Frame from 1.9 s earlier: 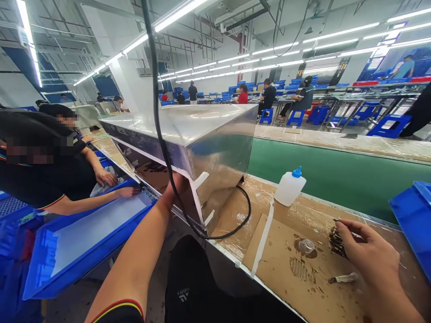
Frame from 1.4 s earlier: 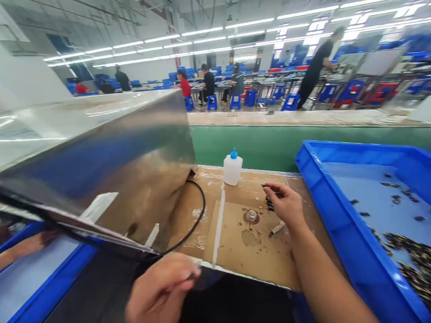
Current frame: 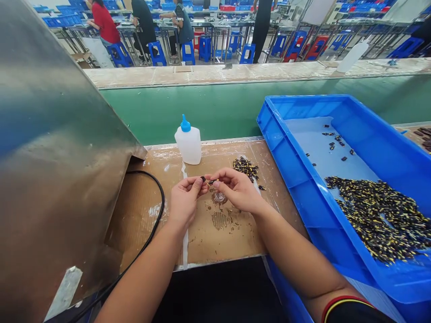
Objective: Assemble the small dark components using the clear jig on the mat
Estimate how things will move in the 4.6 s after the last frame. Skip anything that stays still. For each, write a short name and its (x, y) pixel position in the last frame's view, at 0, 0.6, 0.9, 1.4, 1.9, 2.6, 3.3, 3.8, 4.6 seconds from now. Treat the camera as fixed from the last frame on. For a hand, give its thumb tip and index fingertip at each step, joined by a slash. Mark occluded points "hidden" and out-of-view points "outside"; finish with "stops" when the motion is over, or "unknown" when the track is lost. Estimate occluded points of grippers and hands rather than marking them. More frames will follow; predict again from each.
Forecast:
small black and yellow component: (211, 182) (221, 189) (220, 191) (219, 192) (219, 191) (223, 180) (208, 187) stops
left hand: (205, 178)/(201, 179) (204, 179)/(201, 179) (205, 182)/(204, 179) (205, 183)/(203, 183) (207, 185)/(208, 184) (203, 181)/(199, 182) (199, 184)/(196, 187) (202, 187)/(197, 189) (203, 188)/(198, 188)
right hand: (213, 184)/(211, 182) (227, 187)/(222, 190) (225, 189)/(220, 192) (223, 190)/(219, 193) (223, 191)/(221, 193) (229, 182)/(227, 182) (211, 194)/(210, 191) stops

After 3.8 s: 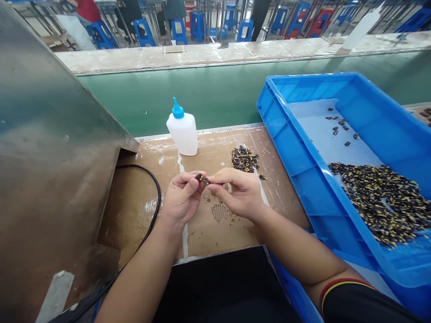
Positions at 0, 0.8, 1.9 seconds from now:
left hand: (198, 180)/(194, 182) (200, 181)/(195, 181) (204, 180)/(203, 177)

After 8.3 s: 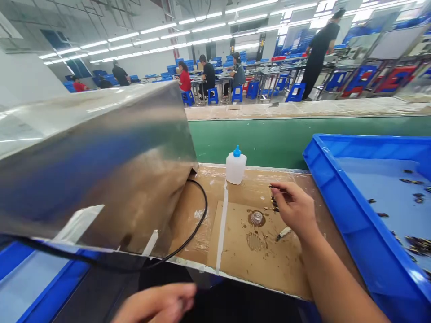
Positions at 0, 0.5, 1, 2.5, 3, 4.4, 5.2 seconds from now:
small black and yellow component: (271, 186) (260, 190) (252, 194) (257, 211) (258, 211) (263, 205) (251, 198)
right hand: (274, 188)/(271, 185) (263, 192)/(259, 191) (255, 195)/(252, 194) (263, 209)/(259, 212) (263, 209)/(259, 211) (267, 204)/(265, 207) (254, 204)/(254, 200)

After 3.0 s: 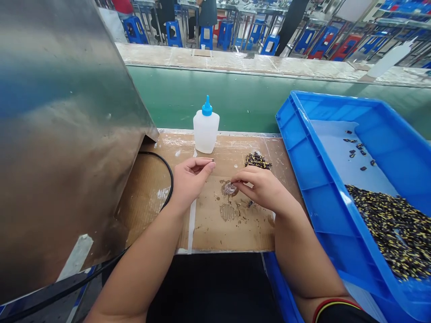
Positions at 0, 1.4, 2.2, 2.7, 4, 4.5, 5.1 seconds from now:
small dark brown plastic shell: (213, 160) (214, 162) (218, 170) (219, 169) (222, 170) (225, 165) (223, 168)
small black and yellow component: (231, 184) (237, 177) (225, 173) (226, 172) (227, 172) (230, 167) (228, 171)
left hand: (216, 163)/(212, 163) (216, 163)/(212, 164) (217, 171)/(213, 171) (218, 172)/(214, 171) (224, 173)/(216, 172) (224, 173)/(224, 169) (222, 172)/(222, 169)
right hand: (236, 182)/(232, 184) (240, 176)/(239, 178) (229, 180)/(229, 176) (229, 179)/(228, 174) (230, 179)/(229, 176) (235, 174)/(231, 171) (232, 178)/(227, 178)

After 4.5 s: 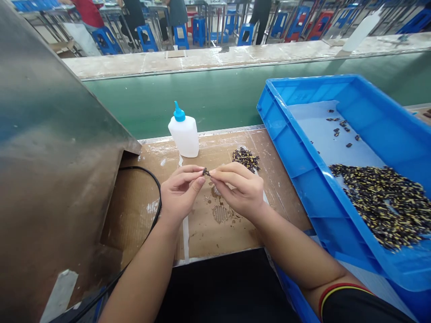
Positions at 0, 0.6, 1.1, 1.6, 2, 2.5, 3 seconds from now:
right hand: (215, 179)/(209, 178) (212, 184)/(206, 186) (211, 186)/(208, 190) (213, 186)/(210, 188) (211, 187)/(207, 190) (213, 184)/(210, 184) (215, 177)/(213, 170)

